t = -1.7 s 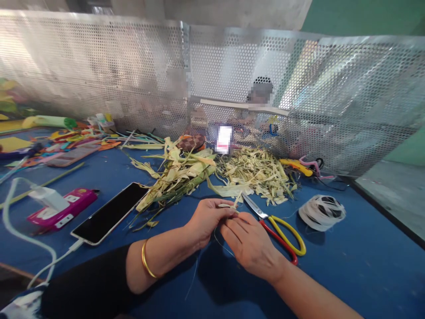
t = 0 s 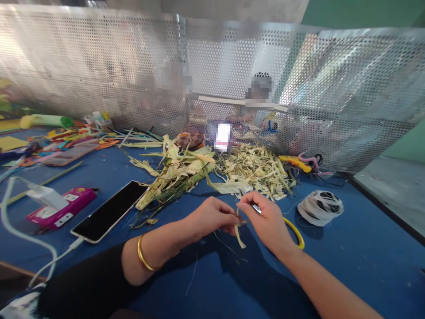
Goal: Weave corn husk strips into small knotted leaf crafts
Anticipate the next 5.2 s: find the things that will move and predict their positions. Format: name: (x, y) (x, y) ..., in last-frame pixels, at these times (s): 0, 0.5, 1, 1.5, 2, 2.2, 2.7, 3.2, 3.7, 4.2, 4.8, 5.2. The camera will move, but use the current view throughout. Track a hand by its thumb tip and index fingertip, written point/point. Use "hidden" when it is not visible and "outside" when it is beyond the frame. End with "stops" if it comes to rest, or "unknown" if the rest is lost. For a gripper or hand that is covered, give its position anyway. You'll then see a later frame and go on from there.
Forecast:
knotted corn husk craft: (237, 227) (235, 216) (238, 215) (229, 201) (230, 208) (229, 207) (232, 211) (228, 203) (227, 207) (232, 208) (235, 215) (236, 231)
left hand: (243, 221)/(242, 229) (245, 212)/(240, 217) (245, 218)/(241, 223) (235, 190)/(237, 205) (239, 208)/(237, 213) (239, 204)/(235, 208) (243, 209)/(240, 214) (238, 201)/(233, 206) (236, 204)/(231, 204) (237, 199)/(235, 207) (241, 212)/(238, 218) (245, 224)/(242, 232)
right hand: (241, 203)/(242, 209) (241, 206)/(244, 214) (243, 202)/(247, 211) (248, 197)/(247, 206) (244, 205)/(246, 216) (243, 204)/(243, 211) (247, 204)/(241, 209) (233, 221)/(226, 214) (231, 227)/(225, 232) (246, 195)/(247, 208) (241, 200)/(238, 205) (235, 208)/(236, 216)

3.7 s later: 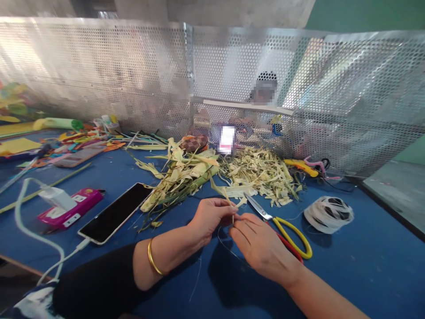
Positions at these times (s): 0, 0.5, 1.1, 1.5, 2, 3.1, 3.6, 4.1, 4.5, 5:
knotted corn husk craft: (232, 211) (237, 212) (240, 220) (242, 236) (243, 218) (240, 209) (237, 208) (244, 221) (234, 219) (228, 221)
left hand: (241, 208)/(236, 208) (243, 203)/(240, 212) (246, 217)/(243, 223) (251, 229)/(247, 237) (245, 210)/(246, 216) (237, 202)/(240, 206) (242, 206)/(238, 209) (246, 227)/(250, 228) (228, 230)/(232, 203) (217, 212)/(221, 201)
right hand: (236, 233)/(230, 237) (251, 199)/(252, 213) (246, 205)/(243, 209) (240, 213)/(241, 221) (245, 203)/(250, 216) (239, 213)/(234, 221) (243, 215)/(235, 207) (272, 209)/(268, 207) (265, 214)/(261, 213) (279, 184)/(275, 185)

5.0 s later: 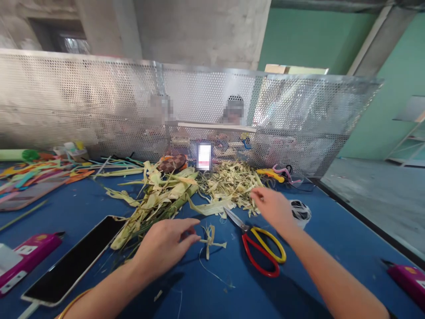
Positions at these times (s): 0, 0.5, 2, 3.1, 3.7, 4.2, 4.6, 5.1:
wide corn husk strip: hidden hidden (223, 196) (217, 196) (210, 191) (206, 197) (210, 189) (214, 200)
red and yellow handled scissors: (254, 238) (254, 238) (254, 238) (254, 238) (254, 238) (252, 235) (250, 219) (245, 224)
left hand: (196, 234)/(200, 222) (195, 231)/(202, 226) (216, 186)/(210, 191) (220, 193)/(218, 194) (217, 186)/(218, 190) (212, 186)/(214, 192) (211, 188)/(214, 192) (220, 199)/(222, 204)
right hand: (252, 195)/(250, 197) (255, 177)/(260, 176) (228, 204)/(230, 207) (227, 205)/(226, 205) (239, 227)/(236, 224) (266, 242)/(253, 223) (245, 227)/(243, 210) (237, 229)/(238, 217)

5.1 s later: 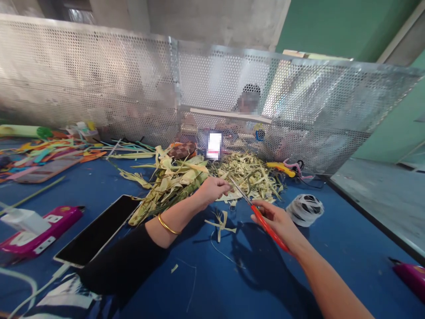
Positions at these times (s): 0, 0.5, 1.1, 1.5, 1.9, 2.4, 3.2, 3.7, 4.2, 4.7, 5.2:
wide corn husk strip: (226, 188) (225, 189) (240, 199) (252, 189) (252, 190) (249, 185) (239, 174) (243, 173) (247, 178) (241, 173) (244, 173)
red and yellow handled scissors: (258, 213) (259, 211) (259, 224) stops
left hand: (232, 187)/(234, 192) (231, 186)/(234, 185) (245, 192)/(242, 187) (245, 200)/(245, 201) (245, 199)/(243, 201) (240, 192)/(238, 196) (246, 185)/(241, 188) (247, 184)/(244, 188) (249, 188)/(246, 193) (246, 185)/(241, 189) (248, 183)/(246, 186)
right hand: (249, 216)/(248, 206) (255, 213)/(256, 202) (245, 184)/(246, 185) (261, 176)/(261, 179) (262, 178)/(262, 180) (259, 179)/(256, 179) (247, 196)/(240, 195) (244, 190)/(245, 194) (245, 191)/(249, 187) (245, 192)/(241, 193) (249, 188)/(247, 192)

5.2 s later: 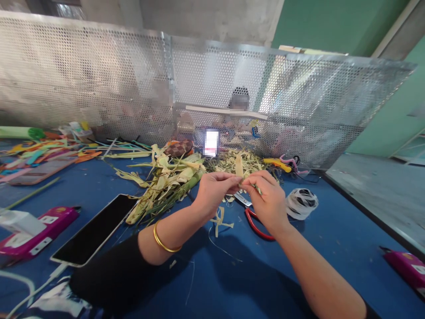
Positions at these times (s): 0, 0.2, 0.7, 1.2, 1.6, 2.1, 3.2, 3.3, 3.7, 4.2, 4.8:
wide corn husk strip: (239, 169) (242, 171) (245, 176) (242, 172) (237, 169) (239, 169) (239, 171) (239, 171) (244, 173) (245, 176) (239, 171)
left hand: (243, 179)/(241, 181) (244, 180)/(243, 183) (252, 187)/(243, 189) (249, 184)/(243, 187) (243, 180)/(239, 184) (244, 180)/(243, 185) (244, 182)/(242, 186) (244, 182)/(240, 185) (244, 181)/(243, 181) (250, 184)/(245, 185) (243, 178)/(241, 183)
right hand: (244, 183)/(242, 188) (245, 184)/(244, 189) (246, 186)/(251, 182) (246, 185)/(251, 183) (245, 184)/(245, 182) (247, 182)/(245, 187) (247, 185)/(244, 186) (247, 185)/(244, 187) (247, 182)/(246, 187) (247, 182)/(250, 184) (247, 183)/(244, 185)

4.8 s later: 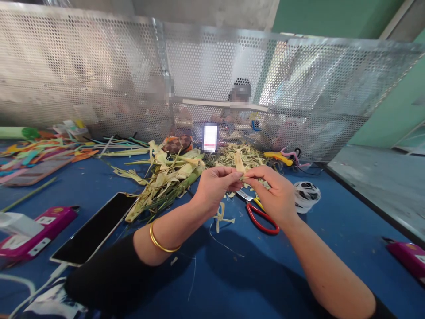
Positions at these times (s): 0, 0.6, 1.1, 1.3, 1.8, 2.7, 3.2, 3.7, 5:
wide corn husk strip: (240, 166) (245, 169) (241, 168) (241, 168) (244, 171) (242, 173) (245, 174) (246, 174) (229, 173)
left hand: (244, 173)/(241, 178) (248, 177)/(245, 180) (247, 174)/(244, 180) (245, 174)/(244, 181) (247, 177)/(247, 181) (245, 178)/(243, 178) (242, 177)/(246, 183) (245, 174)/(241, 181) (229, 170)/(230, 174)
right hand: (247, 178)/(245, 180) (250, 176)/(253, 176) (251, 177)/(248, 180) (251, 178)/(246, 180) (250, 177)/(250, 180) (249, 177)/(247, 182) (245, 179)/(247, 180) (241, 178)/(244, 182) (270, 212)/(264, 205)

